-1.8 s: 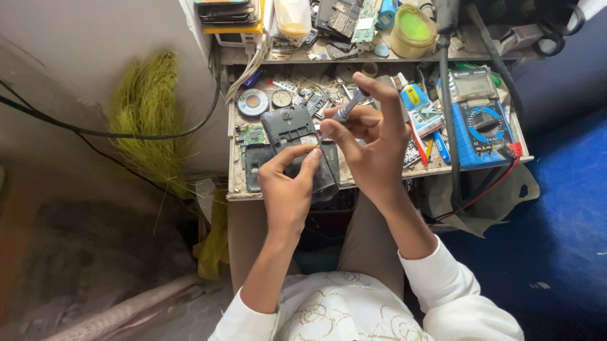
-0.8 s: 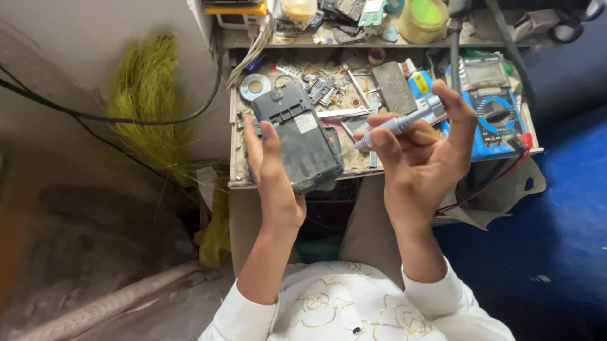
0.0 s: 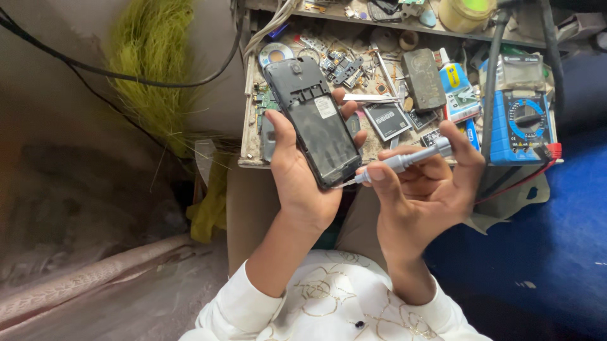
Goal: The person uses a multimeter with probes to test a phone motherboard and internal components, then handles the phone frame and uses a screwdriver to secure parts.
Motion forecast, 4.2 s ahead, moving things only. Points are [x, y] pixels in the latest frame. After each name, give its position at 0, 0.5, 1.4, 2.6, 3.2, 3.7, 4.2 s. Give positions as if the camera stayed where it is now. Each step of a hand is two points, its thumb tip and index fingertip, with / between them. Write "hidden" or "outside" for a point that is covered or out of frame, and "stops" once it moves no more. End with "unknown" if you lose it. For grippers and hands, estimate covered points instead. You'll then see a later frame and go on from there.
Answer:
black smartphone with open back: [313, 122] [316, 123] [304, 125] [301, 124] [302, 124] [297, 127] [294, 128]
silver-grey precision screwdriver: [398, 163] [392, 157] [377, 186] [382, 162] [379, 161] [367, 152] [358, 153]
left hand: [266, 113]/[324, 88] [270, 115]/[323, 88] [261, 120]/[302, 89] [257, 120]/[299, 88] [264, 116]/[304, 91] [266, 116]/[302, 92] [265, 120]/[298, 94]
right hand: [375, 162]/[444, 130] [367, 158]/[432, 129] [353, 191]/[429, 164] [366, 166]/[428, 134] [361, 164]/[425, 132] [337, 173]/[367, 131] [322, 182]/[359, 122]

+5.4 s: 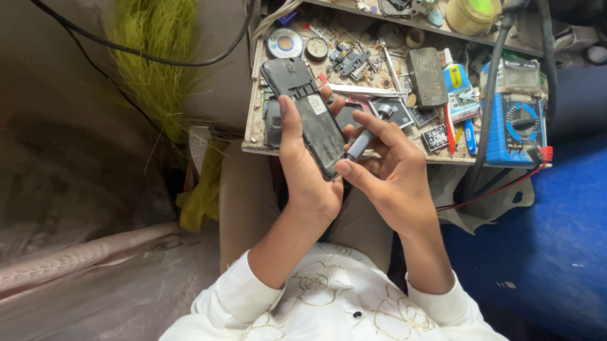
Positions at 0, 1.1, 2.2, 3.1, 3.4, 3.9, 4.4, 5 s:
black smartphone with open back: [307, 117] [355, 135] [352, 117] [352, 112] [353, 112] [351, 106] [354, 110] [358, 113]
silver-grey precision screwdriver: [363, 141] [398, 98] [444, 100] [445, 104] [443, 104] [439, 103] [441, 101] [436, 102]
left hand: [279, 104]/[313, 85] [368, 120]/[370, 118] [383, 127]/[369, 125] [379, 131]/[370, 129] [382, 132]/[372, 128] [380, 130]/[370, 121] [384, 130]/[374, 112] [379, 127]/[375, 116]
right hand: [338, 166]/[356, 116] [384, 99]/[400, 70] [405, 108]/[496, 57] [401, 114]/[499, 56] [400, 116]/[491, 55] [398, 115]/[485, 60] [410, 108]/[489, 59] [407, 108]/[479, 61]

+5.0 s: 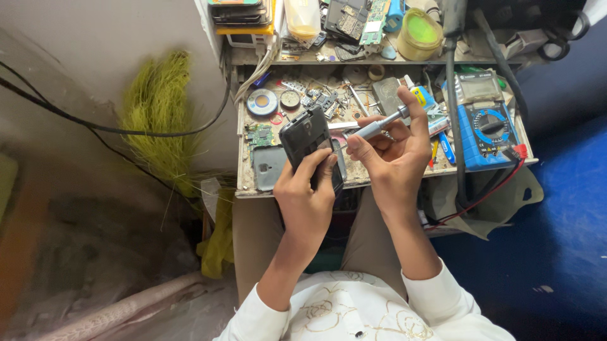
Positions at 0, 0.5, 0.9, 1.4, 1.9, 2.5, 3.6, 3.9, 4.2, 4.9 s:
silver-grey precision screwdriver: [373, 128] [374, 134] [371, 131] [374, 131] [376, 139] [372, 158] [350, 185] [350, 186] [341, 190] [337, 190]
left hand: [332, 158]/[325, 150] [327, 158]/[322, 149] [327, 158]/[323, 148] [336, 161]/[324, 148] [291, 143]/[291, 125] [268, 141]/[317, 123] [266, 144]/[310, 126] [267, 144]/[312, 128] stops
right hand: [349, 138]/[398, 89] [347, 144]/[407, 98] [348, 140]/[405, 92] [351, 140]/[408, 90] [370, 140]/[408, 107] [357, 165]/[416, 128] [330, 190]/[386, 153] [329, 192]/[381, 157] [324, 195]/[361, 161] [319, 199]/[343, 164]

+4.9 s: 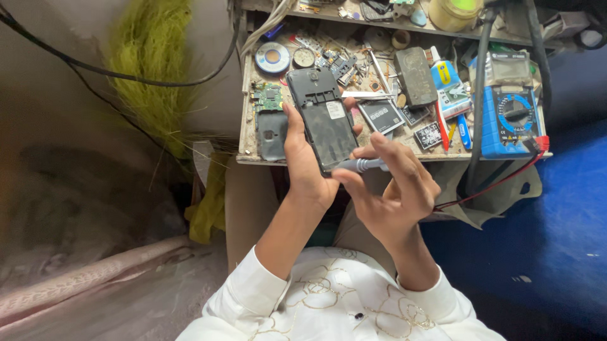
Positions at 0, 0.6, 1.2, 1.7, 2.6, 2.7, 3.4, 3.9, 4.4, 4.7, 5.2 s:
black smartphone with open back: [322, 119] [326, 120] [327, 122] [329, 120] [331, 122] [330, 122] [327, 122] [327, 120] [329, 118] [332, 120] [336, 114]
silver-grey precision screwdriver: [365, 165] [366, 163] [361, 164] [364, 167] [365, 165] [362, 167] [348, 169] [347, 165] [362, 162] [372, 158] [366, 169]
left hand: [283, 107]/[334, 96] [283, 106]/[336, 96] [284, 102]/[340, 95] [288, 101]/[344, 94] [290, 107]/[342, 99] [291, 106]/[343, 98] [291, 104]/[339, 102] [292, 99]/[340, 98] [289, 99]/[342, 96] [294, 99]/[344, 96] [299, 93]/[349, 91]
right hand: [341, 173]/[379, 136] [339, 170]/[377, 128] [343, 175]/[363, 137] [334, 169]/[368, 130] [349, 177]/[382, 138] [345, 175]/[376, 139] [334, 173]/[373, 132] [334, 174]/[373, 132] [336, 160]/[374, 127] [351, 159]/[388, 120] [344, 168]/[374, 141]

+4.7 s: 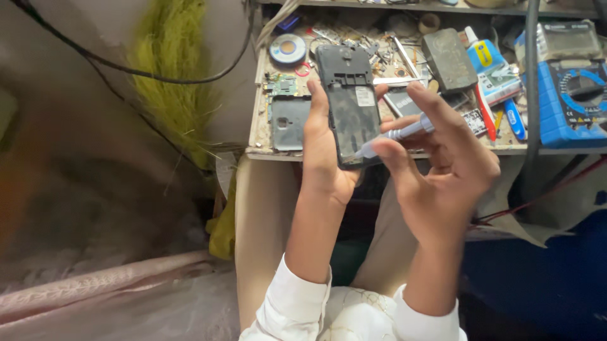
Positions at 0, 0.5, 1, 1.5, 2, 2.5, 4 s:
black smartphone with open back: [351, 106] [355, 100] [360, 96] [357, 81] [346, 84] [351, 91] [362, 92]
silver-grey precision screwdriver: [396, 135] [389, 150] [403, 149] [408, 132] [381, 118] [398, 116] [399, 143]
left hand: [307, 82]/[364, 79] [312, 76]/[370, 74] [317, 72]/[376, 66] [317, 70]/[368, 61] [298, 67]/[356, 59] [311, 68]/[370, 60] [320, 69]/[377, 64]
right hand: [370, 139]/[415, 87] [362, 151]/[398, 113] [370, 145]/[416, 106] [387, 136]/[442, 87] [368, 129]/[406, 62] [386, 122]/[426, 59] [373, 143]/[413, 98]

